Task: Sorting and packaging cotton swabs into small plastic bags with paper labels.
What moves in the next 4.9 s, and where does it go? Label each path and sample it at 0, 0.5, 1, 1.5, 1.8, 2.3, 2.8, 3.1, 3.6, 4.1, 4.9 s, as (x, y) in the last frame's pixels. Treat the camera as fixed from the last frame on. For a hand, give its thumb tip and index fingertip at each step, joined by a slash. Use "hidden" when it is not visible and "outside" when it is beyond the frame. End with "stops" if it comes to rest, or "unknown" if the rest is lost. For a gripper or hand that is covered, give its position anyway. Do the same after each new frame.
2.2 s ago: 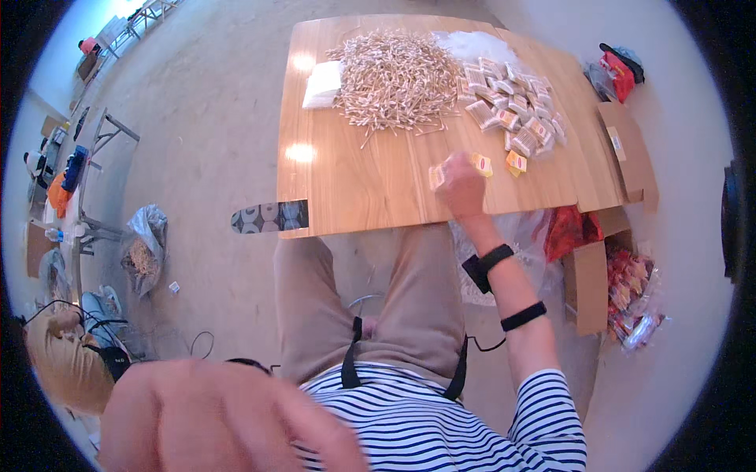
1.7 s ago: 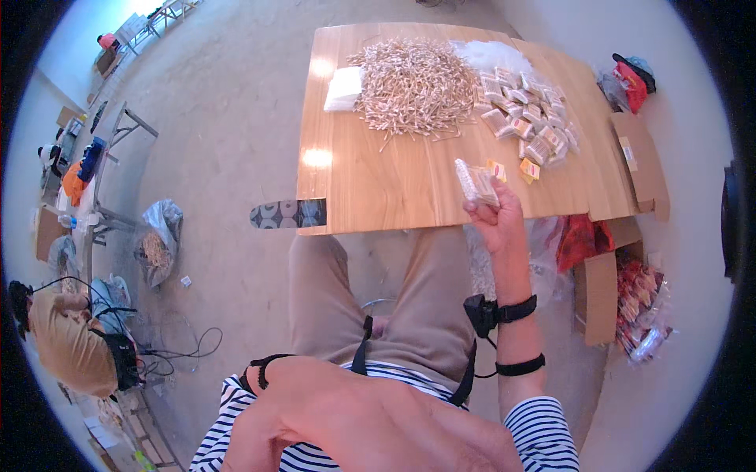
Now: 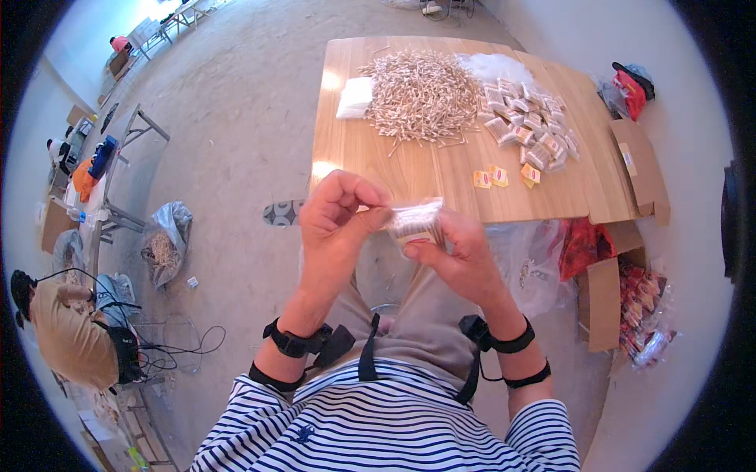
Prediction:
clear bag of cotton swabs with yellow label: (416, 224) (408, 230) (400, 241) (413, 229) (422, 214) (410, 227) (408, 229) (408, 229) (386, 204) (386, 214) (402, 190)
left hand: (384, 215)/(375, 198) (391, 217)/(386, 188) (384, 204)/(384, 172) (373, 214)/(380, 185) (386, 219)/(385, 190) (379, 188)/(391, 191) (380, 185)/(392, 203) (382, 187)/(391, 202) (379, 204)/(380, 190) (375, 190)/(377, 193) (379, 199)/(388, 192)
right hand: (410, 249)/(410, 226) (404, 254)/(422, 246) (405, 256)/(414, 251) (419, 244)/(407, 231) (439, 201)/(429, 207) (432, 198)/(429, 216) (425, 200)/(424, 219) (422, 198)/(421, 216) (422, 197)/(403, 202) (420, 207)/(402, 216) (422, 209)/(418, 202)

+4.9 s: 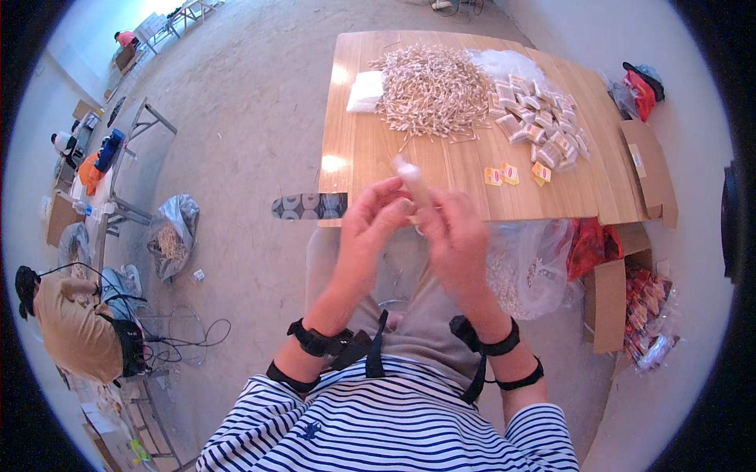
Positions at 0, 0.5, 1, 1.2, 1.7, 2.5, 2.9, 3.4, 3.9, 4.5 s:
clear bag of cotton swabs with yellow label: (413, 185) (428, 222) (424, 220) (423, 220) (422, 224) (420, 230) (420, 232) (431, 218) (454, 205) (443, 211)
left hand: (391, 195)/(399, 187) (421, 229)/(428, 218) (410, 220)/(416, 210) (411, 220)/(415, 211) (408, 215)/(415, 210) (411, 219)/(418, 211) (411, 217)/(419, 212) (393, 202)/(407, 204) (410, 219)/(411, 210) (418, 208)/(408, 185)
right hand: (433, 205)/(430, 198) (443, 205)/(445, 192) (446, 208)/(446, 198) (445, 211)/(447, 201) (447, 215)/(449, 207) (454, 218)/(446, 201) (453, 222)/(447, 206) (460, 208)/(459, 187) (445, 212)/(440, 203) (432, 222)/(440, 211)

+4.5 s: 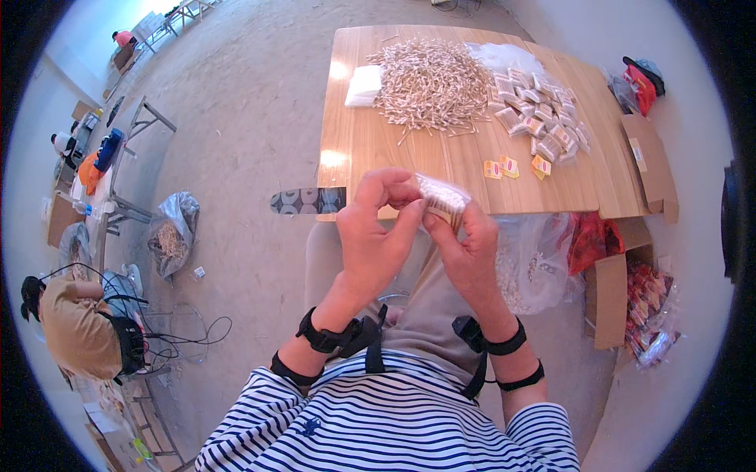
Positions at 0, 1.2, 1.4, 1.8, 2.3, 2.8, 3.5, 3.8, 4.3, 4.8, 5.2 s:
clear bag of cotton swabs with yellow label: (442, 203) (429, 208) (430, 208) (436, 208) (434, 213) (438, 213) (429, 208) (433, 215) (446, 195) (435, 214) (429, 223)
left hand: (416, 200)/(405, 177) (403, 199)/(395, 169) (402, 197)/(395, 169) (404, 197)/(390, 170) (405, 198)/(390, 170) (403, 195)/(388, 164) (408, 199)/(391, 164) (403, 199)/(388, 164) (410, 202)/(405, 176) (408, 221)/(405, 215) (392, 192)/(406, 204)
right hand: (430, 215)/(438, 204) (425, 223)/(430, 205) (424, 224)/(431, 206) (423, 214)/(426, 203) (420, 219)/(421, 204) (427, 218)/(419, 199) (421, 222)/(429, 212) (424, 220)/(416, 204) (440, 200)/(427, 187) (460, 183)/(453, 188) (450, 185)/(446, 198)

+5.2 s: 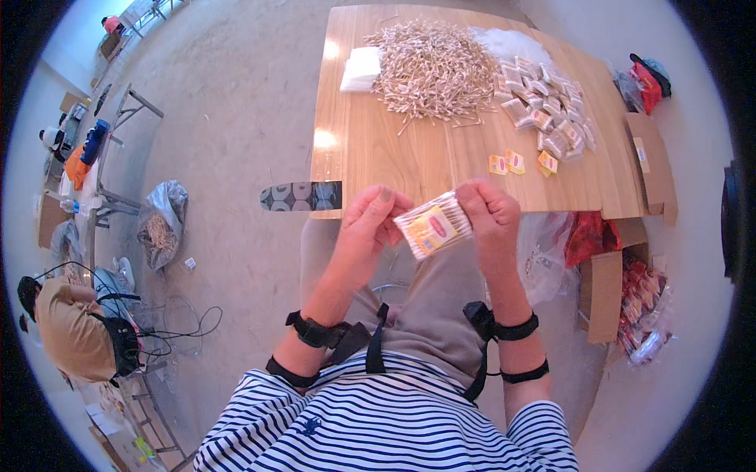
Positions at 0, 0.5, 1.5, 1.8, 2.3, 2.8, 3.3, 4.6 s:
clear bag of cotton swabs with yellow label: (433, 225) (418, 223) (429, 200) (434, 216) (452, 205) (536, 142) (517, 115) hidden
empty clear plastic zip bag: hidden hidden hidden hidden hidden hidden (363, 69) (331, 234)
left hand: (396, 195)/(411, 207) (381, 172)/(413, 192) (420, 208)/(421, 198) (423, 215)/(425, 208) (430, 217)/(432, 218) (398, 182)/(395, 181) (352, 107)/(347, 93) (302, 240)/(304, 222)
right hand: (460, 188)/(455, 201) (447, 189)/(444, 200) (450, 202)/(436, 206) (455, 199)/(446, 199) (468, 194)/(462, 197) (551, 141)/(547, 152) (517, 190)/(516, 198) (334, 224)/(338, 232)

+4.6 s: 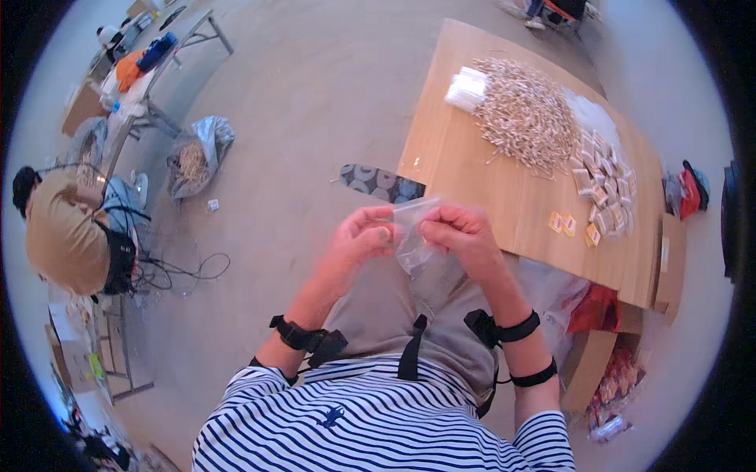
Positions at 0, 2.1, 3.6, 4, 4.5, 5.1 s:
empty clear plastic zip bag: (415, 232) (335, 200) (331, 168) (335, 169) (349, 179) (343, 175)
left hand: (389, 229)/(388, 210) (343, 210)/(338, 203) (339, 176)/(335, 180) (343, 177)/(338, 184) (366, 186)/(361, 184) (363, 176)/(357, 174)
right hand: (426, 225)/(426, 233) (402, 223)/(405, 231) (428, 218)/(427, 224) stops

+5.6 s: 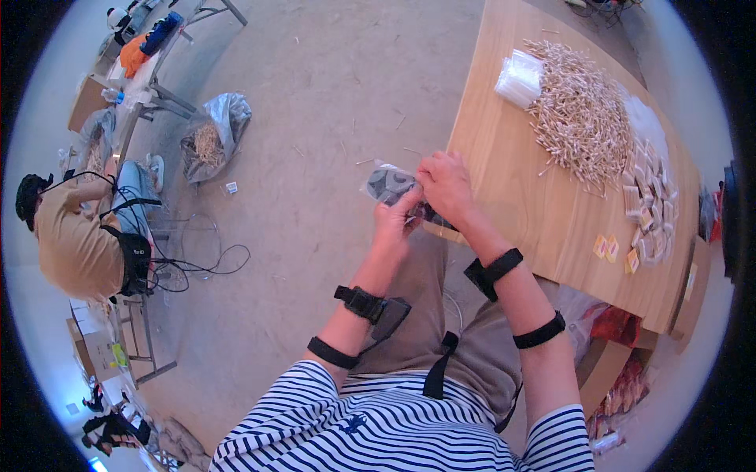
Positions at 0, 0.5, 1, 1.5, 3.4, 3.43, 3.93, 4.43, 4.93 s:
left hand: (416, 192)/(411, 191) (416, 197)/(410, 198) (377, 168)/(374, 171) (412, 208)/(405, 199) (334, 362)/(334, 361) (331, 369)/(331, 368) (337, 427)/(346, 409) (323, 415)/(328, 411) (329, 437)/(330, 427)
right hand: (419, 174)/(421, 172) (422, 178)/(426, 178) (422, 183)/(425, 180) (425, 178)/(424, 177) (502, 413)/(502, 413) (497, 419)/(497, 419) (451, 454)/(451, 452) (450, 455)/(449, 455) (455, 461)/(454, 462)

